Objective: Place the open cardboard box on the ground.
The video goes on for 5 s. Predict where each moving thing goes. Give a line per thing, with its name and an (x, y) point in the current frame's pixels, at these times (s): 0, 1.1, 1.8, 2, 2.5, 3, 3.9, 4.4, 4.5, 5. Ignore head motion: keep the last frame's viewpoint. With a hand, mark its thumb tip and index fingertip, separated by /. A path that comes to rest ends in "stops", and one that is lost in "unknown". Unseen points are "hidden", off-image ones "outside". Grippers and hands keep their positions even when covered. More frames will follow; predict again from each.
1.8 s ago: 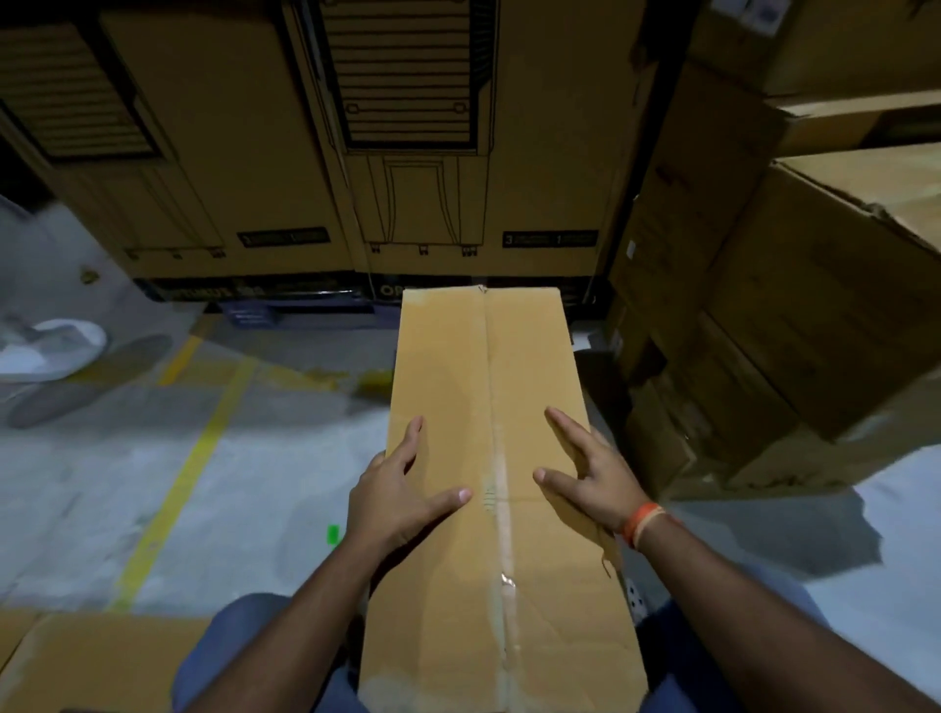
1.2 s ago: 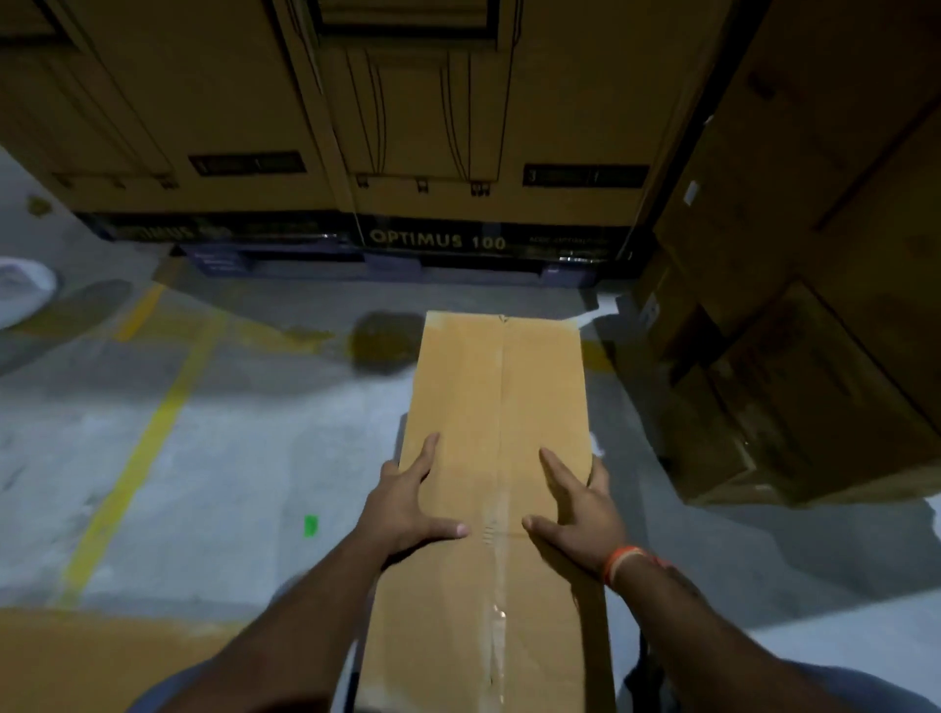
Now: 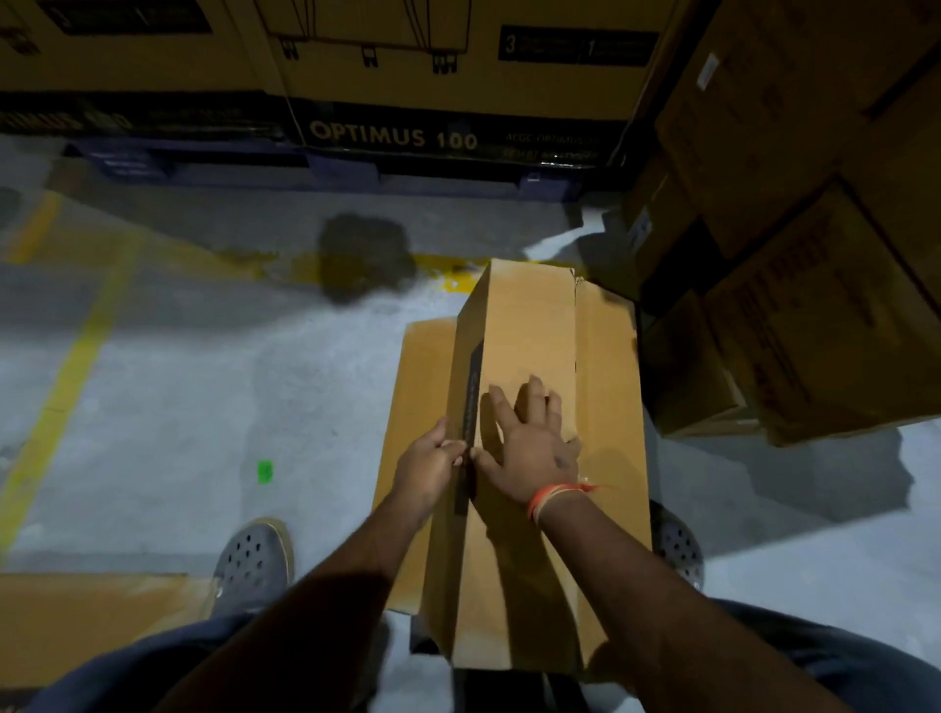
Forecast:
long Crompton cardboard box: (526, 463) (492, 449) (455, 417) (444, 423) (443, 425) (477, 423) (464, 423) (459, 465) stops
left hand: (466, 438)/(445, 417) (466, 431)/(420, 427) (462, 501)/(440, 444) (438, 515)/(432, 459) (427, 514)/(417, 457) (431, 501)/(392, 459) (414, 608)/(437, 517) (435, 612)/(434, 581) (433, 507)/(427, 495) (411, 342)/(420, 357)
right hand: (477, 448)/(497, 382) (494, 458)/(507, 400) (460, 490)/(454, 429) (443, 511)/(442, 452) (464, 491)/(482, 411) (530, 502)/(546, 439) (530, 580)/(493, 507) (469, 598)/(466, 567) (489, 499)/(479, 486) (516, 340)/(499, 343)

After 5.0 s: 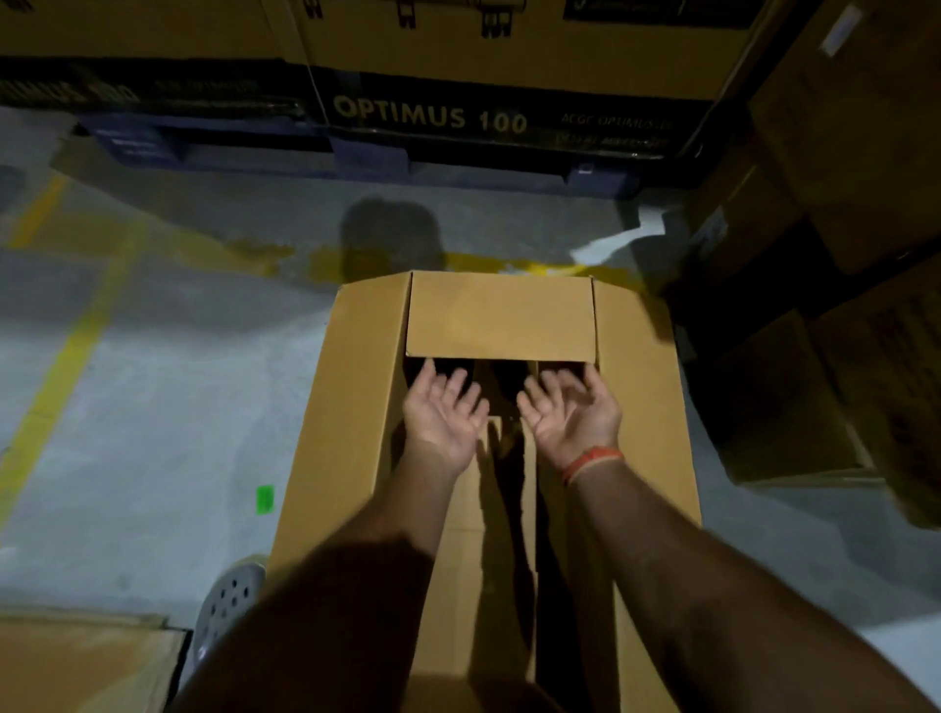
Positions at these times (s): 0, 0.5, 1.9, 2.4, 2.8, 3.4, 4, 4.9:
long Crompton cardboard box: (488, 492) (491, 482) (492, 439) (501, 397) (530, 364) (486, 362) (551, 424) (545, 405)
left hand: (442, 363)/(450, 377) (444, 327)/(435, 254) (340, 444)/(341, 361) (277, 408)/(274, 291) (265, 377)/(273, 239) (317, 338)/(317, 240) (375, 633)/(313, 577) (502, 603)/(495, 579)
right hand: (575, 366)/(550, 366) (561, 329)/(558, 258) (530, 527)/(498, 464) (457, 541)/(451, 452) (458, 378)/(470, 310) (500, 456)/(489, 418) (752, 584)/(741, 504) (714, 492)/(733, 441)

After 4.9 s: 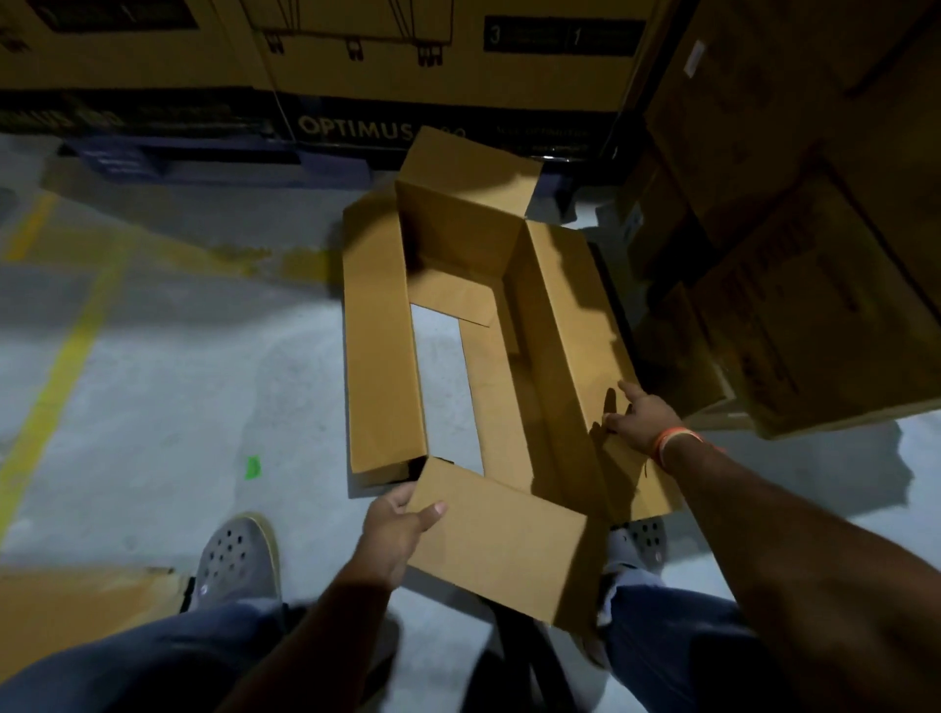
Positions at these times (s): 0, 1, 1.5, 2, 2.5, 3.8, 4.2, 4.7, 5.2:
long Crompton cardboard box: (493, 375) (436, 379) (432, 380) (421, 384) (392, 336) (401, 396) (401, 391) (404, 389) (368, 395)
left hand: (443, 512)/(439, 498) (487, 440)/(404, 402) (510, 425)/(465, 432) (477, 435)/(470, 470) (421, 413)/(418, 459) (411, 484)/(410, 439) (332, 437)/(309, 421) (307, 440)/(282, 435) (260, 398)/(255, 393)
right hand: (604, 419)/(623, 382) (529, 452)/(530, 434) (498, 462)/(503, 455) (484, 473)/(474, 455) (417, 458)/(428, 419) (445, 487)/(445, 443) (486, 436)/(507, 408) (499, 433)/(524, 429) (467, 406)/(478, 403)

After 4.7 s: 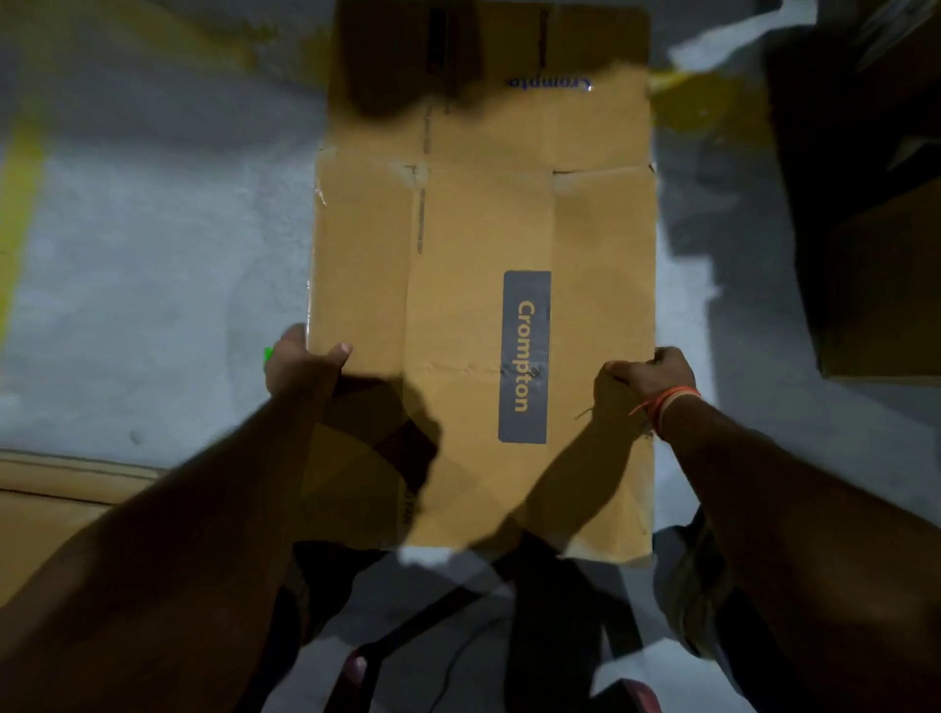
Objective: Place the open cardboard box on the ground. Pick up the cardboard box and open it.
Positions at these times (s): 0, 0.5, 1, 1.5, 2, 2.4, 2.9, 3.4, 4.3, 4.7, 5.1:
long Crompton cardboard box: (482, 287) (444, 298) outside outside outside stops
left hand: (348, 346)/(314, 334) (277, 292)/(270, 281) outside outside outside outside unknown
right hand: (611, 364)/(643, 361) (597, 336)/(613, 332) (85, 247)/(109, 213) outside outside outside unknown

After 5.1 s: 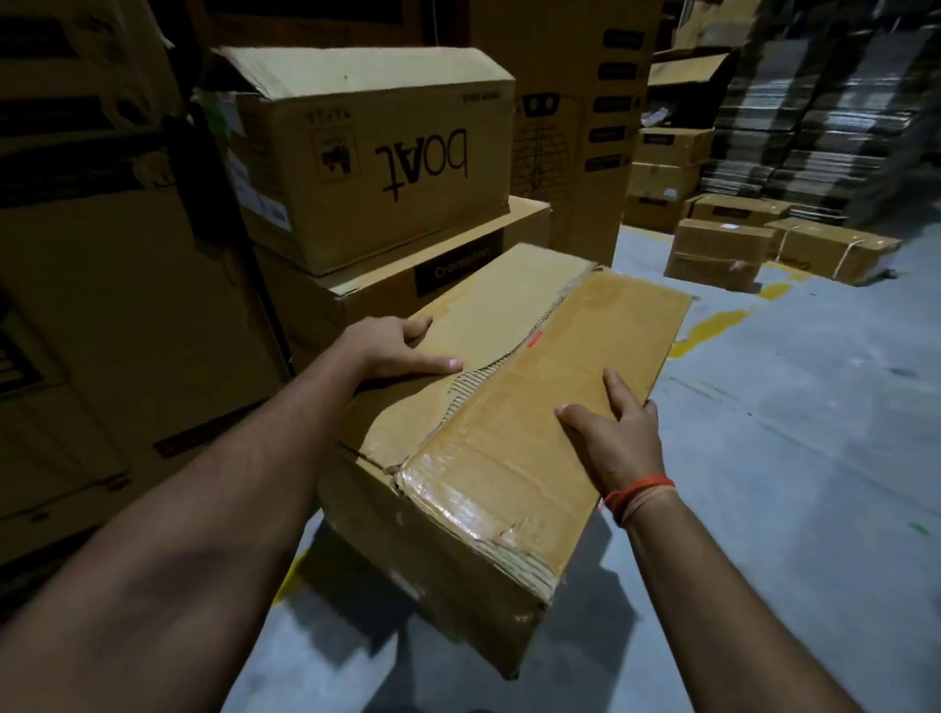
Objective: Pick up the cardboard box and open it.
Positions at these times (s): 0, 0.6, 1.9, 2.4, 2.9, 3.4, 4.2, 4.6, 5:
worn boAt cardboard box: (500, 419) outside outside outside outside outside outside outside outside
left hand: (461, 360)/(426, 315) outside/(24, 623) outside outside outside outside outside outside outside
right hand: (559, 405)/(602, 366) outside/(353, 668) outside outside outside/(239, 707) outside/(271, 675) outside outside outside/(240, 693)

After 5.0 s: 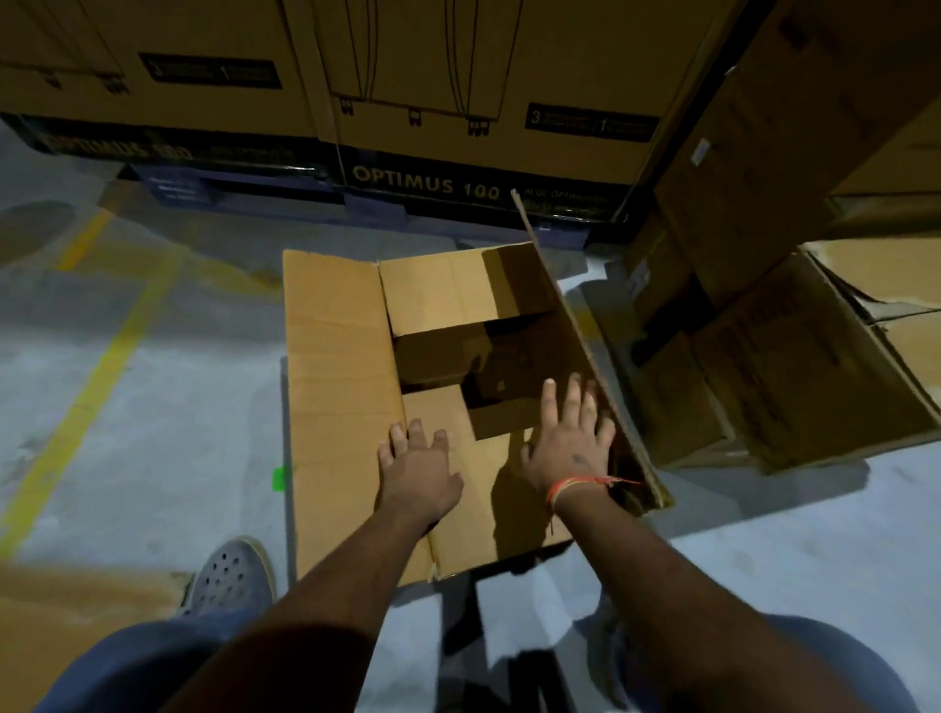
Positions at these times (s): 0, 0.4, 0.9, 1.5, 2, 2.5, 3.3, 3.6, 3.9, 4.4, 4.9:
worn boAt cardboard box: (463, 404) (481, 402) (481, 392) (463, 411) (465, 422) (465, 424) (468, 369) (463, 384) (463, 381) (464, 394) (467, 406)
left hand: (458, 468)/(438, 424) (424, 451)/(417, 447) (360, 426)/(380, 414) (427, 542)/(422, 494) (427, 566)/(445, 529) (464, 474)/(464, 465) (451, 235)/(417, 221) (424, 292)/(423, 234) (417, 279)/(421, 232) (367, 392)/(379, 350) (337, 377)/(352, 321)
right hand: (523, 439)/(555, 376) (547, 434)/(581, 399) (523, 436)/(541, 403) (520, 549)/(512, 468) (524, 564)/(495, 512) (496, 463)/(491, 454) (518, 268)/(534, 237) (523, 305)/(523, 248) (534, 312)/(530, 245) (554, 416)/(548, 377) (437, 523)/(431, 493)

